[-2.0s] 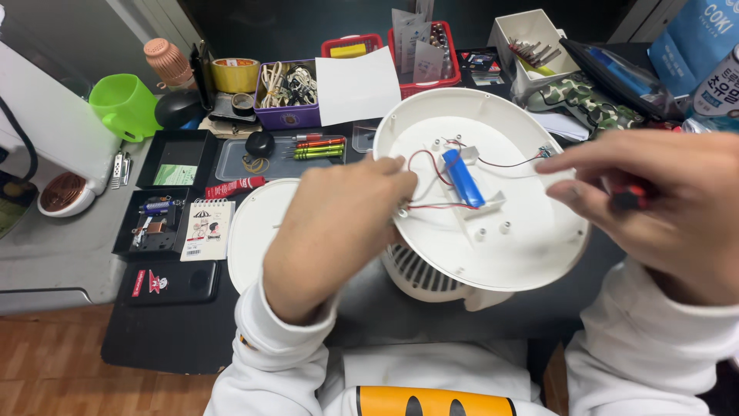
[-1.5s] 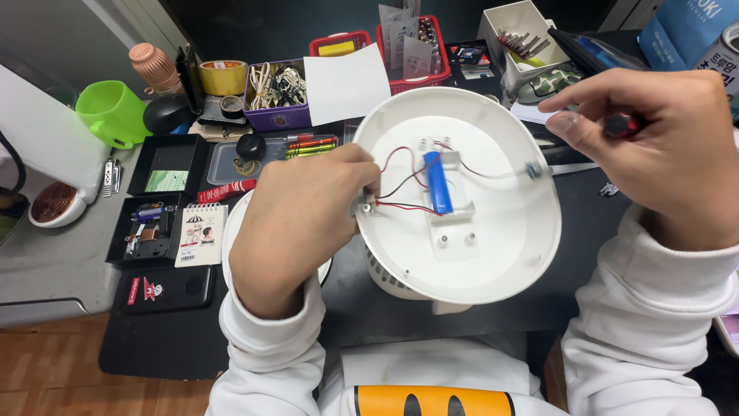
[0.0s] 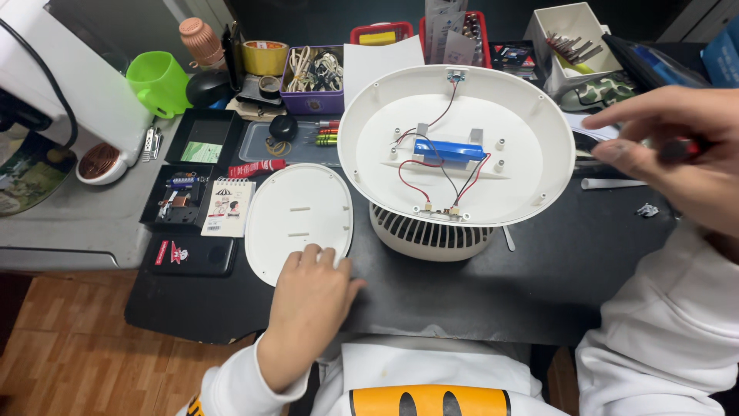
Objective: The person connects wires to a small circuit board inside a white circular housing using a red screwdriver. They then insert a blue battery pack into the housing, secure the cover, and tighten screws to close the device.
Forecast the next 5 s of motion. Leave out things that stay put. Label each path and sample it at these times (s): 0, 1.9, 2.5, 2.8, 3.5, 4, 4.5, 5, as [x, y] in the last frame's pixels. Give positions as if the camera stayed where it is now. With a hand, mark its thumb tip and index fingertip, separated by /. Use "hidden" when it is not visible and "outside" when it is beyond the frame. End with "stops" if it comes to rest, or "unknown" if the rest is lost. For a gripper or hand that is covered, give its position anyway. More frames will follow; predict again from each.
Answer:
white desk fan with oval base housing: [450, 168] [450, 168] [450, 168] [450, 168] [450, 168] [420, 221] [423, 227] [425, 220]
white oval cover: [299, 220] [325, 32] [475, 43] [444, 65] [452, 110] [455, 129] [454, 136] [454, 128]
red screwdriver: [681, 150] [604, 132] [722, 55] [640, 99] [595, 135] [591, 139] [591, 138] [586, 127]
left hand: [361, 285]/[340, 275] [59, 45]/[64, 24] [341, 36]/outside [351, 60]/[357, 9] [379, 94]/[394, 74] [400, 121]/[396, 103] [404, 127]/[397, 99] [396, 111]/[396, 97]
right hand: [594, 147]/[589, 125] [526, 120]/outside [653, 29]/[675, 71] [584, 72]/outside [546, 129]/[550, 59] [540, 139]/[541, 100] [532, 145]/[549, 93] [533, 131]/[541, 84]

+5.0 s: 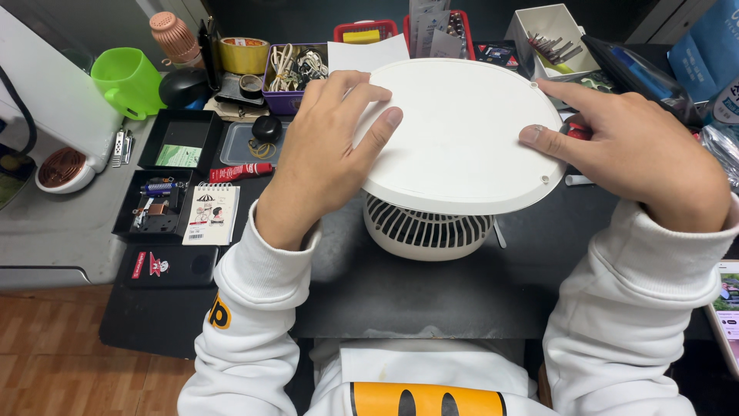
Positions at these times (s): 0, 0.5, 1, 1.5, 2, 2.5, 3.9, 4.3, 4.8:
white desk fan with oval base housing: [430, 228] [428, 228] [428, 232] [427, 232] [428, 232] [428, 232] [443, 229] [431, 221] [431, 210]
red screwdriver: [577, 128] [578, 128] [579, 132] [577, 130] [575, 125] [569, 124] [562, 109] [566, 101] [571, 91]
left hand: [394, 115]/[391, 100] [396, 123]/[391, 103] [402, 132]/[391, 101] [404, 137]/[398, 104] [403, 132]/[401, 109] [402, 131]/[400, 100] [431, 230]/[424, 124] [382, 127]/[386, 67] [350, 78]/[369, 43]
right hand: [527, 133]/[532, 85] [529, 129]/[522, 96] [528, 141]/[530, 79] [531, 141]/[531, 79] [530, 134]/[526, 76] [526, 127]/[527, 74] [521, 111]/[512, 71] [522, 105]/[512, 67] [526, 92]/[508, 67]

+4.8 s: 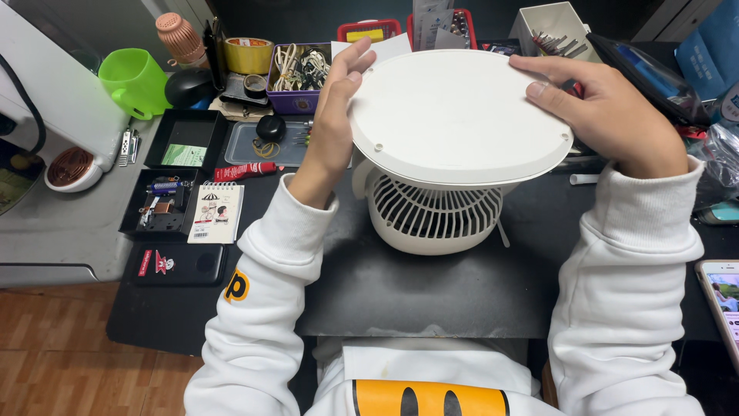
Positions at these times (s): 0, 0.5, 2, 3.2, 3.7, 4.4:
white oval cover: [460, 117] [457, 122] [455, 124] [453, 119] [455, 112] [446, 110]
red screwdriver: [577, 89] [573, 99] hidden [537, 195] [531, 191] [598, 138]
left hand: [354, 76]/[373, 42] [359, 85]/[381, 43] [365, 95]/[375, 44] [363, 90]/[377, 48] [364, 78]/[380, 54] [461, 189]/[452, 133]
right hand: [532, 90]/[513, 65] [527, 108]/[512, 69] [530, 117]/[505, 65] [508, 191]/[492, 145] [538, 173]/[494, 138] [542, 167]/[538, 113]

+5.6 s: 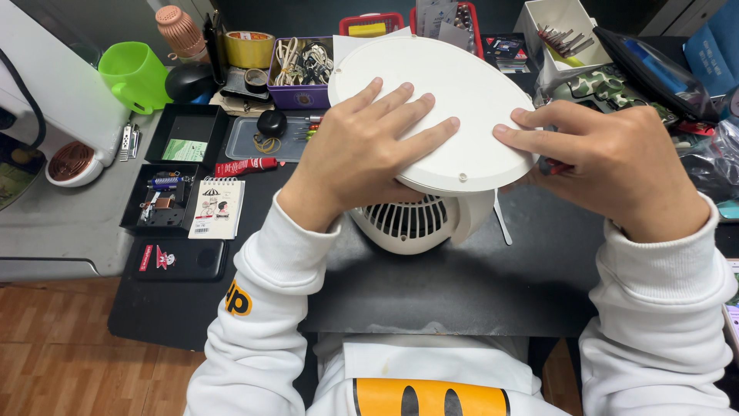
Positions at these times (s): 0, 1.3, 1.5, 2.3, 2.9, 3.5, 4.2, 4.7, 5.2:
white oval cover: [436, 112] [434, 115] [438, 117] [447, 122] [439, 116] [442, 115] [440, 129] [439, 129] [444, 133]
red screwdriver: [552, 165] [557, 142] [559, 136] [575, 148] [557, 137] hidden hidden hidden hidden
left hand: [426, 191]/[453, 123] [419, 199]/[408, 116] [421, 211]/[411, 122] [438, 210]/[426, 123] [459, 215]/[430, 127] [356, 88]/[358, 50] [370, 135]/[335, 91] [356, 96]/[371, 111] [363, 108]/[378, 111]
right hand: [520, 153]/[502, 133] [510, 118]/[503, 106] [510, 120]/[507, 105] [529, 148]/[515, 122] [511, 147]/[503, 105] [529, 131]/[509, 95] [539, 127]/[512, 84] [533, 112]/[510, 71] [536, 114]/[519, 62]

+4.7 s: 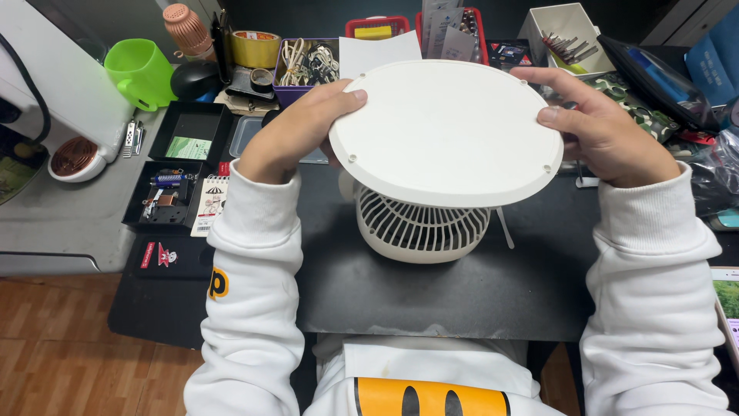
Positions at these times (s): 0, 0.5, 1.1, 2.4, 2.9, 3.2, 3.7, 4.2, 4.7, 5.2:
white desk fan with oval base housing: [423, 224] [422, 230] [411, 250] [414, 256] stops
white oval cover: [446, 132] [451, 136] [431, 156] [479, 167] stops
left hand: [365, 97]/[378, 112] [371, 109]/[385, 113] [357, 109]/[372, 127] [310, 146]/[309, 139] [312, 144]/[314, 140] [315, 145]/[316, 139] [319, 114]/[316, 119] [395, 212]/[379, 230] [392, 223]/[359, 239] [390, 229]/[378, 240]

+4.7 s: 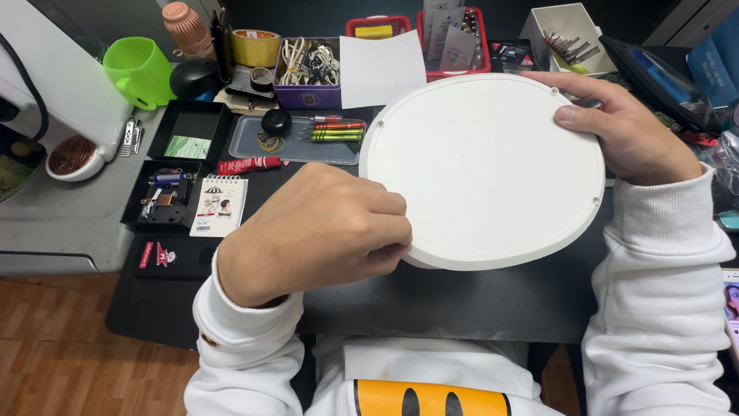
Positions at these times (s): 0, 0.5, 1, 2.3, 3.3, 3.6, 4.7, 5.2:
white desk fan with oval base housing: [420, 263] [420, 261] [421, 260] [448, 265] stops
red screwdriver: hidden hidden hidden [651, 263] [590, 188] [585, 189] [563, 217] [535, 205]
small silver screw: hidden hidden [405, 238] [449, 248] [449, 248] [449, 248] [451, 252] [453, 252]
left hand: [396, 226]/[362, 241] [395, 232]/[383, 243] [397, 234]/[388, 235] [440, 264]/[448, 178] [451, 265]/[455, 180] [444, 264]/[455, 180] [446, 268]/[456, 184] [434, 269]/[456, 182]
right hand: [554, 115]/[523, 79] [553, 114]/[523, 78] [553, 115]/[523, 78] outside/[687, 244] [610, 189]/[657, 136] [603, 190]/[657, 139] [559, 233]/[657, 165] [522, 230]/[586, 150]

